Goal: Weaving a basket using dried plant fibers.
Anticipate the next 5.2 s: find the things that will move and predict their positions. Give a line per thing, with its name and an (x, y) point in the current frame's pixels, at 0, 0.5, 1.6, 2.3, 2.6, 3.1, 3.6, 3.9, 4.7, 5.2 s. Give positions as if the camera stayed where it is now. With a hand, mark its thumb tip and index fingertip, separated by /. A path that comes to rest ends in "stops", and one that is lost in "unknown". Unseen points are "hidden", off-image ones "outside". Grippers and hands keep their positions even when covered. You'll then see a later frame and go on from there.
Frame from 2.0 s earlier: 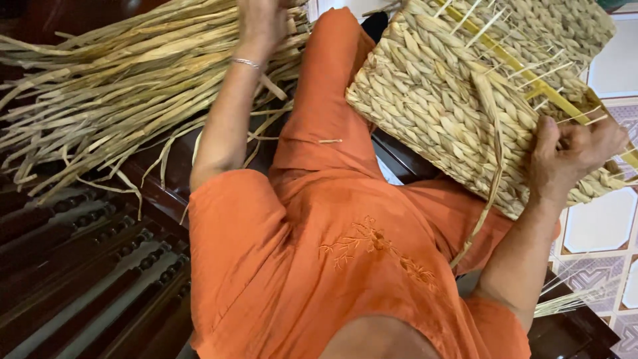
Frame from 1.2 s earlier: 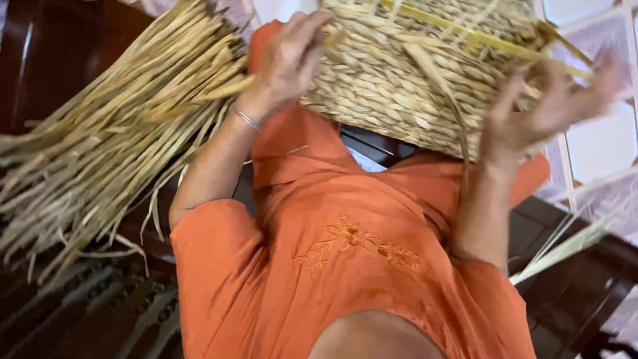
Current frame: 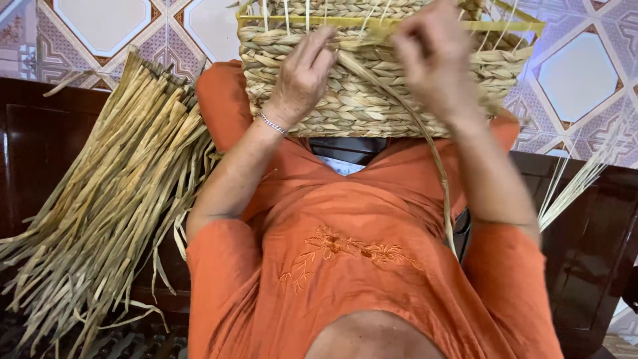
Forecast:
long dried fiber strand: (399, 34) (456, 88) (397, 72) (403, 94) (479, 111) (518, 96) (532, 102) (521, 121) (408, 83) (468, 102)
dried fiber strand with dark tip: (424, 130) (351, 64) (493, 87) (473, 83) (395, 94) (483, 118) (491, 94) (428, 98) (519, 117) (524, 108)
left hand: (334, 53)/(328, 55) (337, 54)/(332, 55) (359, 73)/(362, 42) (353, 52)/(349, 56) (354, 33)/(351, 37) (350, 31)/(357, 33) (361, 72)/(379, 42) (374, 54)/(375, 37) (385, 23)/outside (380, 32)/(377, 14)
right hand: (406, 31)/(409, 34) (351, 42)/(366, 43) (384, 39)/(397, 29) (378, 46)/(402, 33) (385, 53)/(403, 50) (389, 88)/(402, 62) (386, 51)/(394, 44) (401, 35)/(405, 35) (407, 61)/(427, 50) (490, 111)/(497, 111)

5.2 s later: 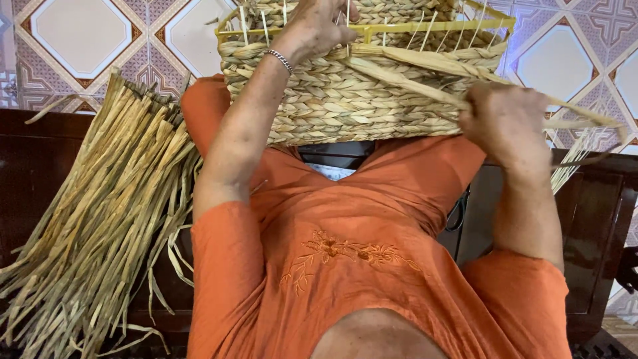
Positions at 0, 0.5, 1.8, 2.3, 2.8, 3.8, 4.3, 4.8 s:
woven basket with yellow frame: (361, 72) (357, 71) (367, 78) (374, 80) (374, 78) (365, 81) (368, 84) (371, 86)
long dried fiber strand: (449, 98) (476, 100) (371, 95) (335, 41) (352, 72) (369, 64) (378, 59) (375, 70)
dried fiber strand with dark tip: (459, 68) (459, 68) (459, 68) (459, 68) (459, 68) (500, 96) (496, 106) (495, 118)
left hand: (356, 38)/(351, 20) (350, 39)/(348, 21) (337, 53)/(362, 53) unknown
right hand: (470, 104)/(477, 104) (515, 94)/(520, 77) (351, 77)/(358, 68) (368, 83)/(362, 61) (354, 73)/(359, 54) (367, 78)/(378, 65) (398, 67)/(406, 47) (394, 76)/(402, 69)

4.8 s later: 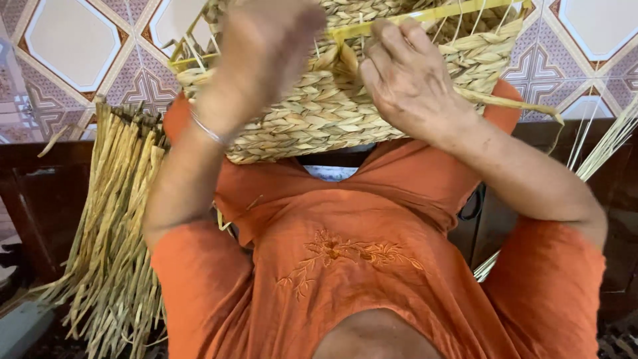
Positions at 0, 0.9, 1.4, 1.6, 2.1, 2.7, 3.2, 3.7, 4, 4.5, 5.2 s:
woven basket with yellow frame: (347, 76) (340, 76) (336, 72) (331, 73) (334, 75) (335, 77) (332, 75) (335, 73) (336, 71) stops
long dried fiber strand: (349, 58) (418, 85) (442, 63) (432, 62) (489, 68) (475, 128) (478, 90) (464, 105) (482, 85) (407, 98) (466, 126)
dried fiber strand with dark tip: (483, 98) (399, 88) (431, 99) (421, 98) (443, 108) (429, 106) (472, 125) (464, 117) (506, 123) (488, 56) (358, 61)
right hand: (371, 60)/(378, 52) (456, 128)/(500, 126) (468, 68)/(492, 73) (470, 87)/(484, 96) (385, 349)/(401, 358) (380, 320)/(407, 321) (370, 106)/(385, 85) (380, 84)/(388, 74) (387, 65)/(395, 55) (378, 36)/(397, 12) (362, 83)/(374, 76)

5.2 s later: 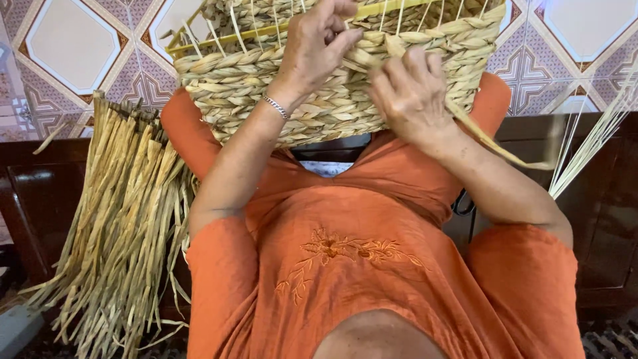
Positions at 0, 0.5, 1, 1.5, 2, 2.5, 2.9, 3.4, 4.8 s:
long dried fiber strand: (469, 125) (358, 57) (395, 88) (383, 78) (511, 132) (511, 68) (507, 51) (501, 92) (510, 84)
dried fiber strand with dark tip: (361, 62) (474, 48) (482, 53) (477, 48) (477, 51) (394, 84) (406, 73) (399, 68) (409, 65)
left hand: (357, 31)/(350, 8) (331, 65)/(346, 34) (354, 57)/(351, 46) (358, 32)/(353, 5) (355, 43)/(370, 26) (379, 81)/(376, 58) (376, 61)/(368, 60) (375, 30)/(371, 3) (388, 61)/(374, 60)
right hand: (365, 84)/(377, 76) (368, 61)/(372, 58) (374, 43)/(387, 38) (389, 65)/(404, 64) (400, 86)/(410, 69) (402, 47)/(400, 44) (392, 39)/(418, 32) (417, 51)/(428, 49) (402, 42)/(434, 33)

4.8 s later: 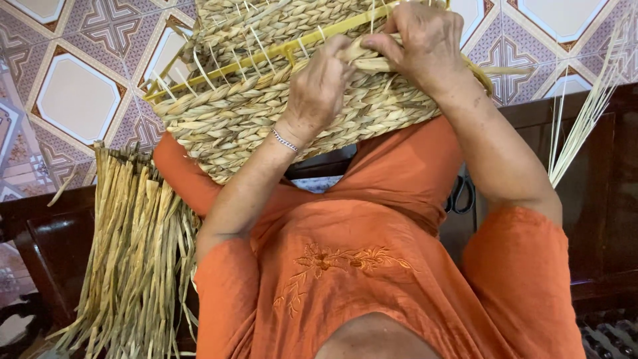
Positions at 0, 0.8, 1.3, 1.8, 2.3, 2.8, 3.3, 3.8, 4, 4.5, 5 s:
long dried fiber strand: (478, 70) (448, 84) (490, 89) (421, 88) (482, 56) (494, 80) (511, 100) (398, 68) (402, 77) (411, 70) (525, 26)
dried fiber strand with dark tip: (377, 66) (450, 37) (477, 47) (372, 42) (394, 79) (389, 62) (520, 56) (520, 18) (509, 76) (521, 79) (541, 64)
left hand: (356, 66)/(341, 66) (335, 42)/(344, 39) (347, 42)/(363, 31) (366, 58)/(358, 57) (365, 61)/(351, 61) (356, 27)/(355, 26) (377, 74)/(387, 39) (363, 49)/(361, 51) (367, 47)/(363, 49) (370, 28)/(370, 19) (379, 67)/(392, 27)
right hand: (367, 45)/(396, 31) (491, 12)/outside (399, 67)/(404, 56) (378, 28)/(378, 18) (373, 41)/(401, 37) (386, 83)/(404, 49) (385, 59)/(407, 46) (382, 33)/(405, 19) (385, 37)/(404, 22) (395, 83)/(424, 49) (406, 42)/(428, 34)

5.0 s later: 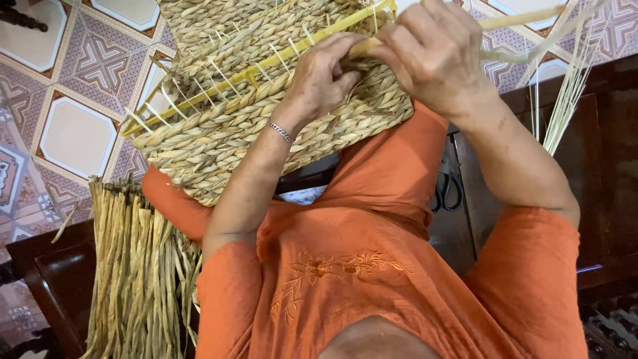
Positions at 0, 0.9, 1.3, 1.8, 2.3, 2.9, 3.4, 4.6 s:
long dried fiber strand: (488, 23) (473, 46) (482, 48) (432, 59) (415, 56) (402, 58) (424, 36) (389, 43)
dried fiber strand with dark tip: (508, 58) (387, 65) (391, 59) (379, 26) (402, 23) (396, 21) (408, 13) hidden
left hand: (356, 75)/(363, 35) (346, 34)/(343, 33) (349, 32)/(354, 21) (379, 68)/(377, 50) (375, 45)/(366, 44) (366, 25)/(359, 21) (362, 31)/(361, 3) (367, 30)/(365, 14)
right hand: (374, 50)/(394, 40) (386, 40)/(402, 22) (398, 65)/(402, 43) (395, 14)/(404, 9) (405, 28)/(404, 21) (404, 31)/(412, 26) (440, 43)/(441, 30) (403, 23)/(394, 14)

